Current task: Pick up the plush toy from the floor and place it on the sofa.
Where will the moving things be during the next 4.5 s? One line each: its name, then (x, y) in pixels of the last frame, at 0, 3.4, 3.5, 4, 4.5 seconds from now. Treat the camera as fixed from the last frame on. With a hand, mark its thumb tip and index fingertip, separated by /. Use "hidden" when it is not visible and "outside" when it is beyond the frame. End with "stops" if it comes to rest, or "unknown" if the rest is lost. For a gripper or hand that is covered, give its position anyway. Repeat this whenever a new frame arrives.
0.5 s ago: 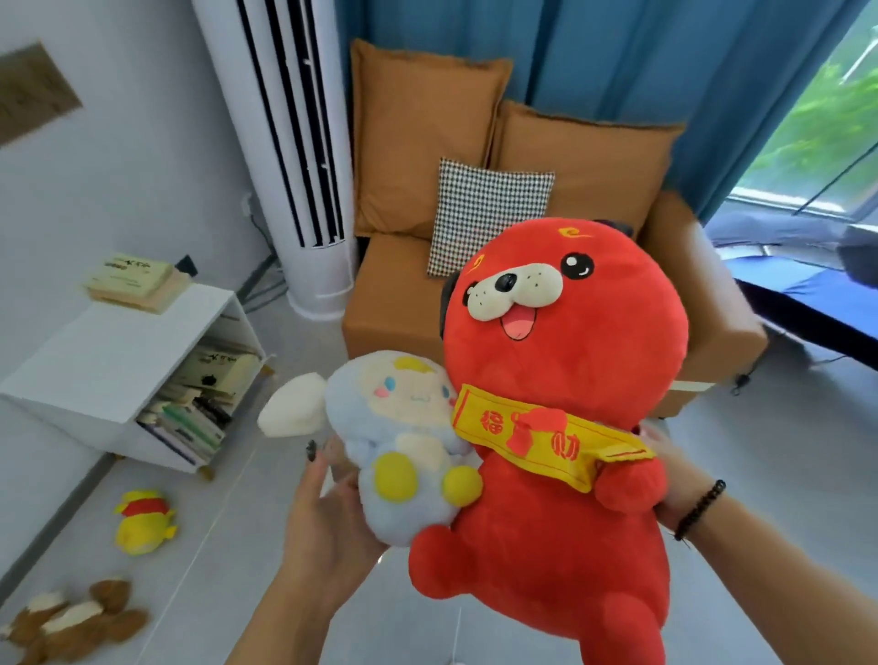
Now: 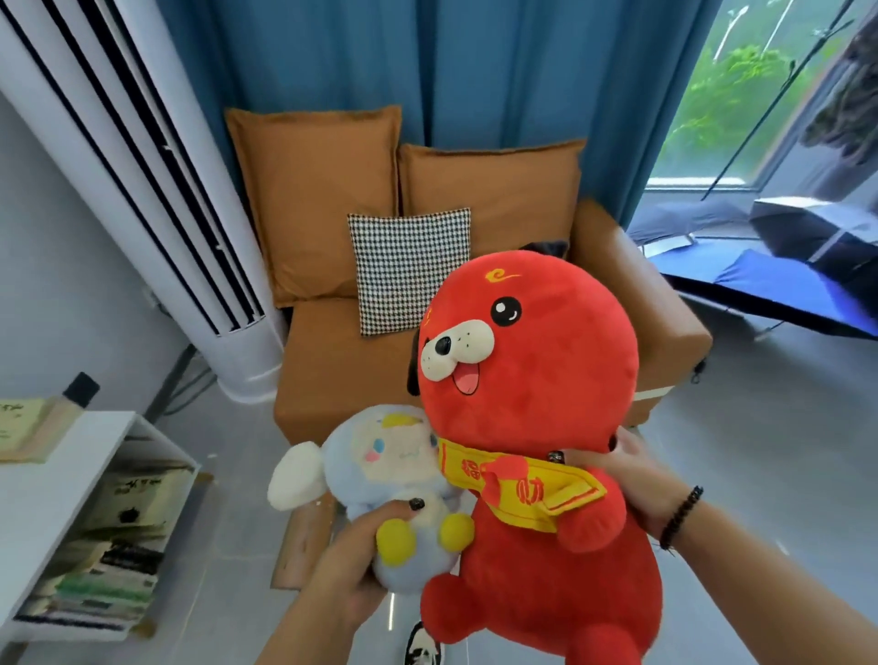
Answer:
red dog plush toy: (535, 446) (597, 294) (597, 292) (581, 297) (581, 297)
light blue and white plush toy: (395, 487) (517, 278) stops
left hand: (416, 508)/(427, 491) (515, 285)/(508, 286) (510, 287)/(504, 287) (504, 281)/(504, 273) (482, 342)/(479, 333)
right hand: (561, 478)/(550, 425) (558, 270)/(553, 266) (556, 271)/(550, 268) (541, 273)/(537, 272) (502, 324)/(501, 324)

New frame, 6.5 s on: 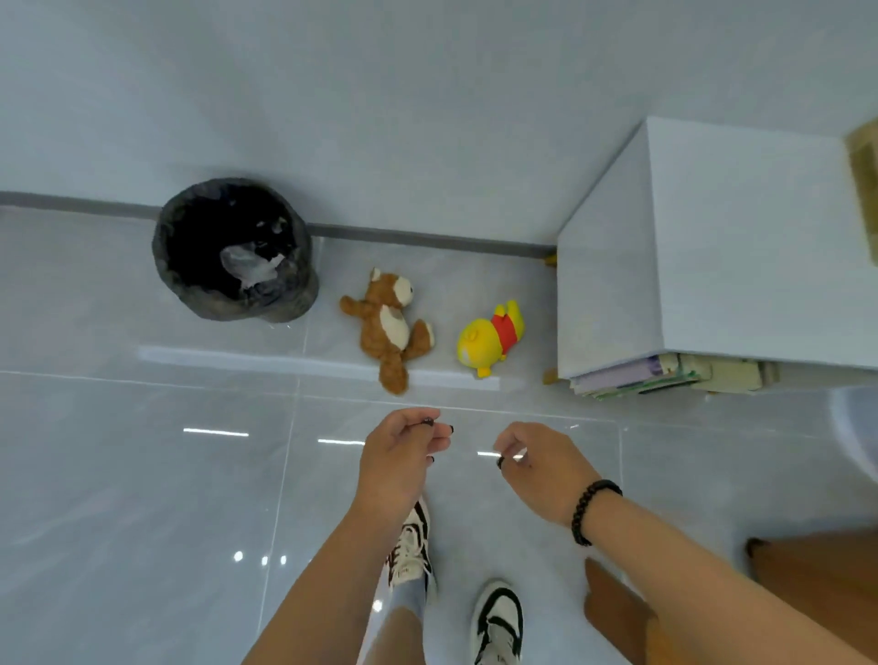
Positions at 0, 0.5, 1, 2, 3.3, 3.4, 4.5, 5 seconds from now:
brown teddy bear: (388, 326) (388, 326) (382, 323) (346, 282) hidden hidden hidden hidden
yellow Winnie the Pooh plush: (490, 337) (490, 337) (490, 337) (476, 258) hidden hidden hidden hidden
left hand: (425, 429)/(440, 415) (389, 334)/(378, 331) (402, 325)/(358, 323) (367, 298)/(349, 281) unknown
right hand: (502, 452)/(493, 448) (455, 323)/(454, 316) (495, 354)/(485, 305) (477, 220)/(487, 227) unknown

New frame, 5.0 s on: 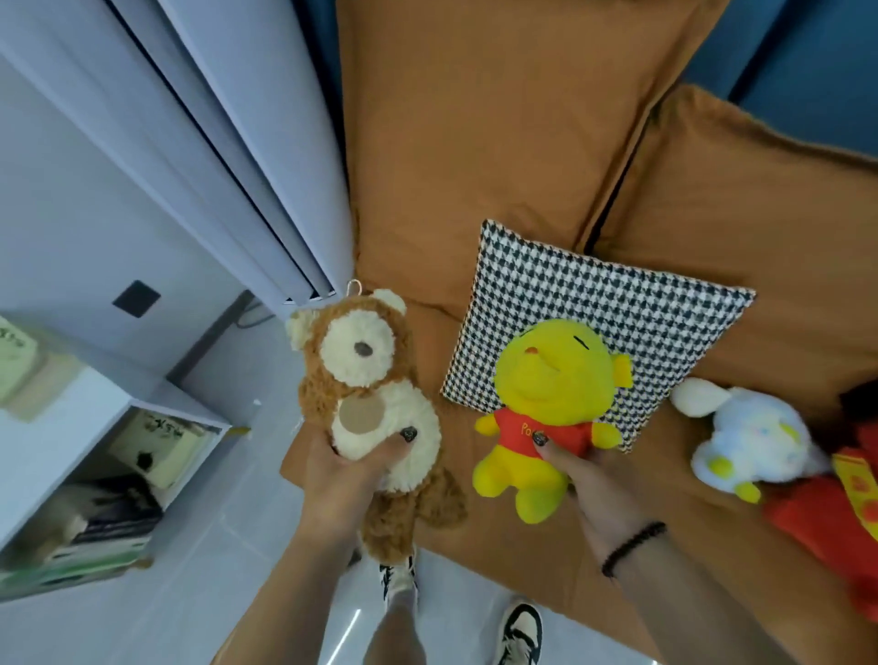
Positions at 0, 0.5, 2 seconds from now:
brown teddy bear: (376, 418) (317, 365) (391, 318)
yellow Winnie the Pooh plush: (549, 411) (415, 346) (450, 336)
left hand: (414, 440)/(370, 406) (333, 377)/(306, 361) (391, 331)/(382, 310)
right hand: (534, 434)/(526, 415) (403, 359)/(423, 360) (436, 353)/(443, 346)

